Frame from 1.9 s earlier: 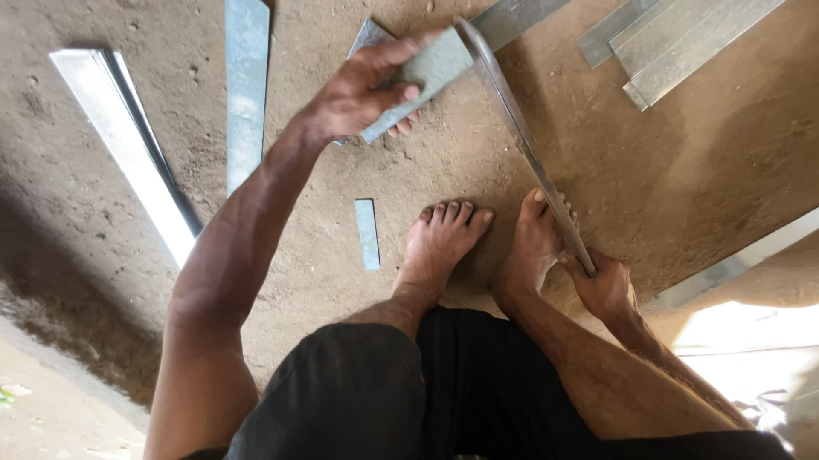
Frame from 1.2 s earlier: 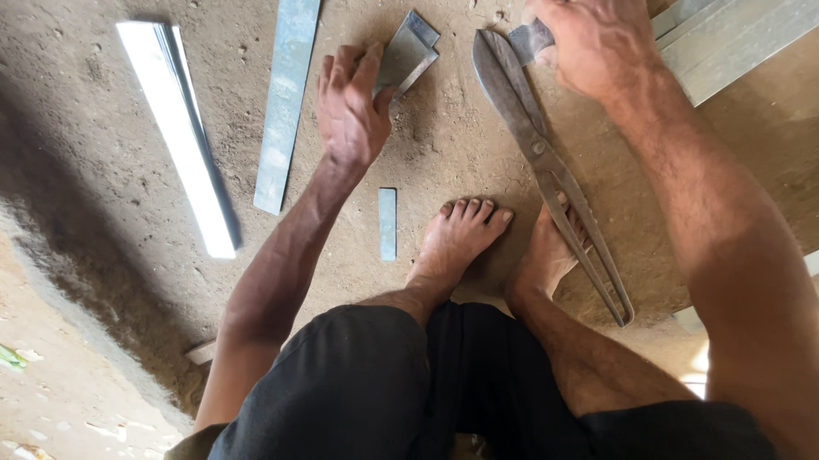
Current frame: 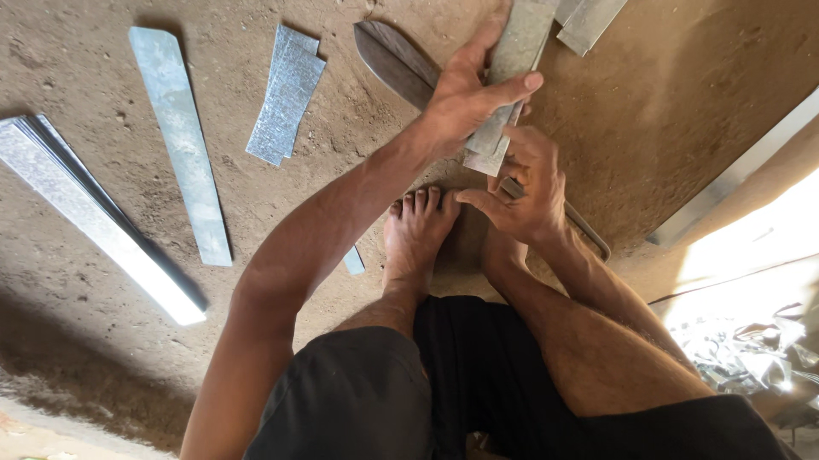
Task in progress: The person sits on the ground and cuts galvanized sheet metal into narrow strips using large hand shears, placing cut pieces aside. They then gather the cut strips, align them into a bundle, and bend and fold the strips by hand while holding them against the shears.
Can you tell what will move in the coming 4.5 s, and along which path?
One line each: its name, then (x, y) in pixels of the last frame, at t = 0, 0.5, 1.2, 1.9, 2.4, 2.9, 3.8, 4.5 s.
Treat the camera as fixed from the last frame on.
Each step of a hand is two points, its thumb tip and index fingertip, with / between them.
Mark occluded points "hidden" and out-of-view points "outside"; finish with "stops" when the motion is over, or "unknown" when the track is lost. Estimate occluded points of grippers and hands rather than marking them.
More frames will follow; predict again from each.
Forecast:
large metal hand shears: (463, 130) (463, 130) (468, 128) (488, 120) (486, 121) (455, 127) stops
short tapered metal template: (514, 66) (513, 85) (355, 30) (377, 63) (377, 64) (285, 81) (451, 63) (487, 81)
long galvanized metal strip: (531, 32) (530, 23) outside outside outside outside (492, 57) (490, 52)
left hand: (549, 77)/(522, 1) (523, 93)/(500, 23) (357, 39)/outside (381, 72)/(392, 13) (380, 71)/(390, 17) (303, 107)/(252, 35) (466, 66)/(463, 3) (509, 97)/(488, 35)
right hand: (468, 187)/(510, 132) (469, 178)/(494, 149) (539, 234)/(568, 213) (559, 233)/(564, 223) (555, 224)/(565, 228) (525, 136)/(532, 121) (491, 135)/(489, 122) (461, 186)/(482, 151)

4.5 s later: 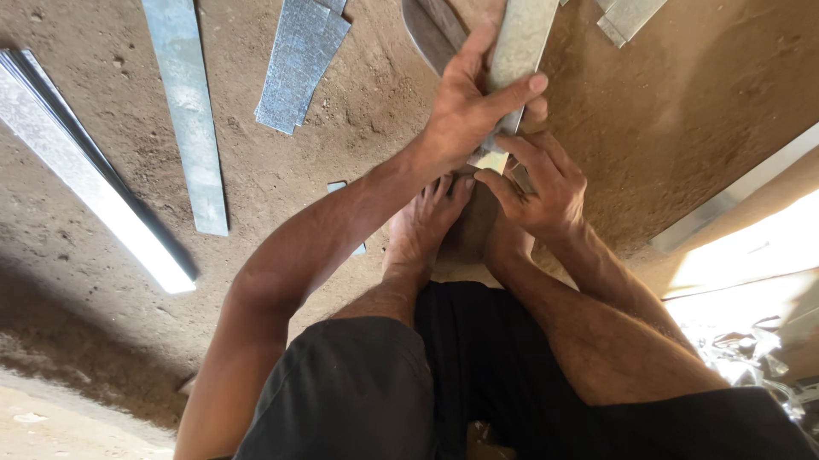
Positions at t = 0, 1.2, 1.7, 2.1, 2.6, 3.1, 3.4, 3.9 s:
large metal hand shears: (448, 57) (496, 120) (514, 112) (511, 113) (504, 127) (494, 114) stops
short tapered metal template: (518, 64) (513, 24) outside (406, 33) (337, 13) (292, 44) (267, 15) outside
long galvanized metal strip: (527, 32) outside outside outside outside stops
long galvanized metal strip: hidden hidden hidden hidden outside outside outside (694, 7)
left hand: (541, 83)/(524, 14) (494, 46)/outside outside (400, 43)/outside (347, 54)/outside (307, 74)/(257, 8) (303, 58)/outside (495, 19)/outside
right hand: (477, 173)/(505, 138) (512, 183)/(550, 151) (561, 237)/(565, 215) (562, 229)/(567, 222) (544, 230)/(570, 226) unknown

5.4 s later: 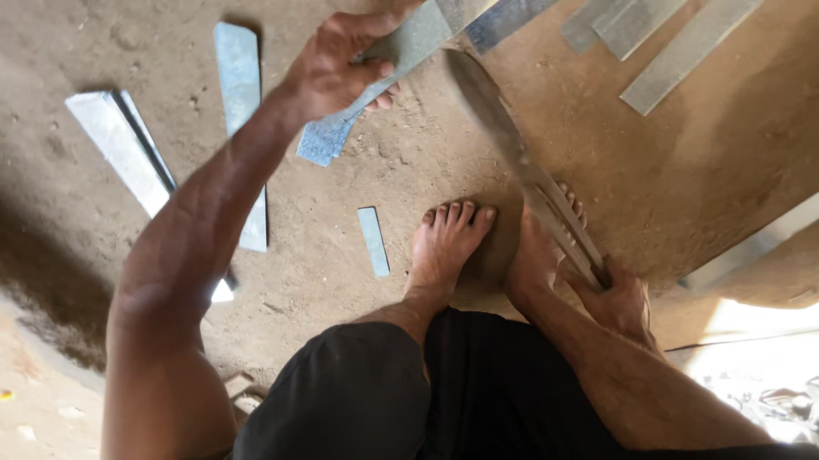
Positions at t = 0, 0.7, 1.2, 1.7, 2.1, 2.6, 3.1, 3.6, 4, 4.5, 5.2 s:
large metal hand shears: (525, 161) (532, 144) (519, 157) (519, 157) (519, 157) (519, 157) (516, 150) (535, 144) (532, 137) (534, 138) (524, 156)
short tapered metal template: (403, 54) (437, 77) (343, 85) (315, 65) (550, 95) (566, 128) (477, 51) (419, 62) (426, 66) (422, 68) (384, 69)
long galvanized metal strip: (463, 13) (510, 22) (507, 20) (553, 37) (591, 52) (608, 73) (518, 24) (482, 15) (493, 22) stops
left hand: (393, 62)/(412, 6) (429, 86)/(450, 33) (355, 111)/(329, 49) (347, 103)/(305, 43) (564, 115)/(548, 53) (567, 157)/(564, 88) (457, 79)/(473, 27) (401, 79)/(418, 23) (414, 82)/(428, 30) (408, 90)/(421, 32) (377, 104)/(376, 42)
right hand: (567, 281)/(594, 275) (592, 257)/(599, 256) (570, 244)/(592, 232) unknown

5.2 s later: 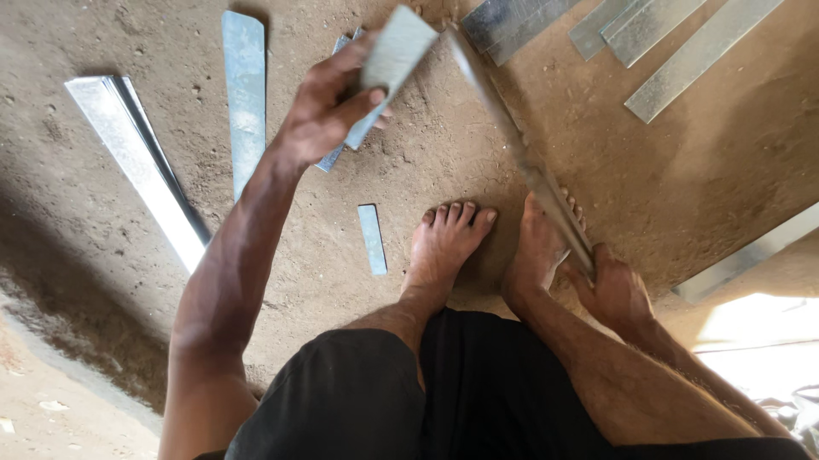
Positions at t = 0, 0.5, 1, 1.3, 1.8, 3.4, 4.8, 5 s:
large metal hand shears: (525, 160) (511, 146) (511, 146) (511, 146) (511, 146) (528, 149) (516, 157) (516, 157)
short tapered metal template: (390, 66) (322, 84) (398, 37) (485, 75) (586, 118) (439, 71) (342, 77) (335, 75)
long galvanized metal strip: (499, 19) (500, 28) (500, 37) (535, 81) (611, 81) (501, 36) (508, 50) (521, 90)
left hand: (382, 100)/(383, 38) (338, 107)/(287, 55) (415, 59)/(395, 14) (507, 70)/(523, 23) (610, 143)/(600, 69) (421, 87)/(441, 35) (342, 104)/(315, 69) (343, 99)/(312, 67)

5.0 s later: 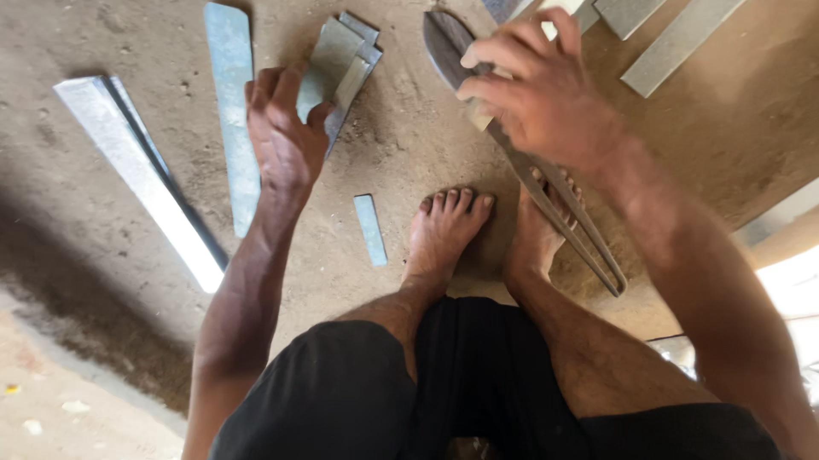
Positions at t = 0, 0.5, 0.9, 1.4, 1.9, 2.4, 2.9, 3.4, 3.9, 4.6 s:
large metal hand shears: (509, 143) (509, 143) (509, 143) (509, 143) (515, 136) (531, 127) (527, 132) (533, 109) stops
short tapered metal template: (325, 66) (407, 68) (528, 81) (547, 82) (391, 32) (429, 54) (406, 44) (319, 77) (501, 55) (560, 106)
long galvanized metal strip: (512, 70) (508, 58) (542, 69) (557, 42) (413, 2) (486, 2) outside stops
long galvanized metal strip: (681, 46) (681, 46) (681, 46) (681, 46) (681, 46) (681, 46) (681, 46) (770, 9) (673, 15) (640, 24)
left hand: (335, 91)/(301, 59) (401, 84)/(400, 32) (559, 82)/(550, 6) (550, 95)/(536, 27) (389, 23)/(393, 11) (419, 64)/(434, 12) (407, 76)/(404, 2) (338, 97)/(294, 39) (514, 86)/(517, 22) (576, 135)/(564, 47)
right hand: (499, 90)/(493, 97) (499, 91)/(510, 98) (522, 147)/(535, 124) (505, 174)/(533, 148) (565, 253)/(595, 238) (591, 252)/(595, 237) (570, 246)/(590, 246) (654, 47)/(755, 3) (546, 131)/(535, 122) (500, 183)/(525, 167)

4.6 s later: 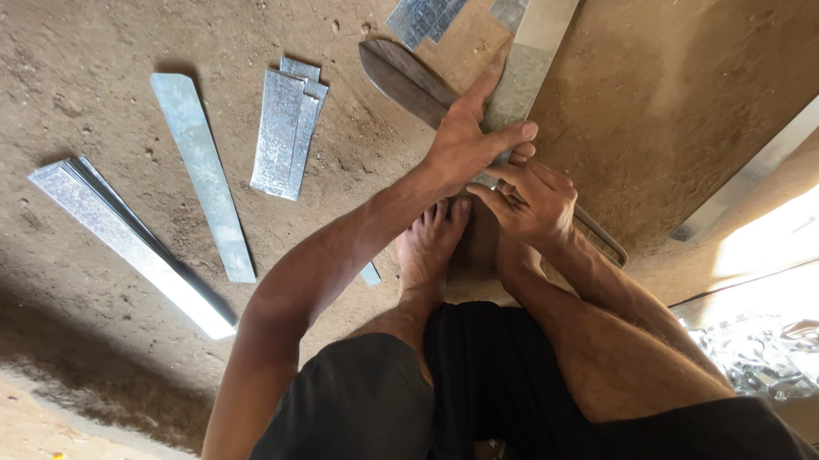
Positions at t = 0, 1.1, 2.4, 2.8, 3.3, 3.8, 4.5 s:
large metal hand shears: (438, 112) (485, 112) (430, 143) (430, 143) (430, 143) (430, 143) (498, 131)
short tapered metal template: (512, 102) (366, 66) (262, 119) (385, 73) (517, 89) (511, 105) (338, 55)
long galvanized metal strip: (540, 32) (400, 9) hidden (430, 97) (540, 31) (518, 47) (369, 4)
left hand: (533, 128)/(505, 44) (358, 78)/(362, 26) (291, 135)/(225, 93) (397, 78)/(401, 22) (540, 116)/(516, 34) (512, 123)/(501, 71) (330, 68)/(331, 15)
right hand: (470, 186)/(490, 167) (587, 230)/(585, 211) unknown

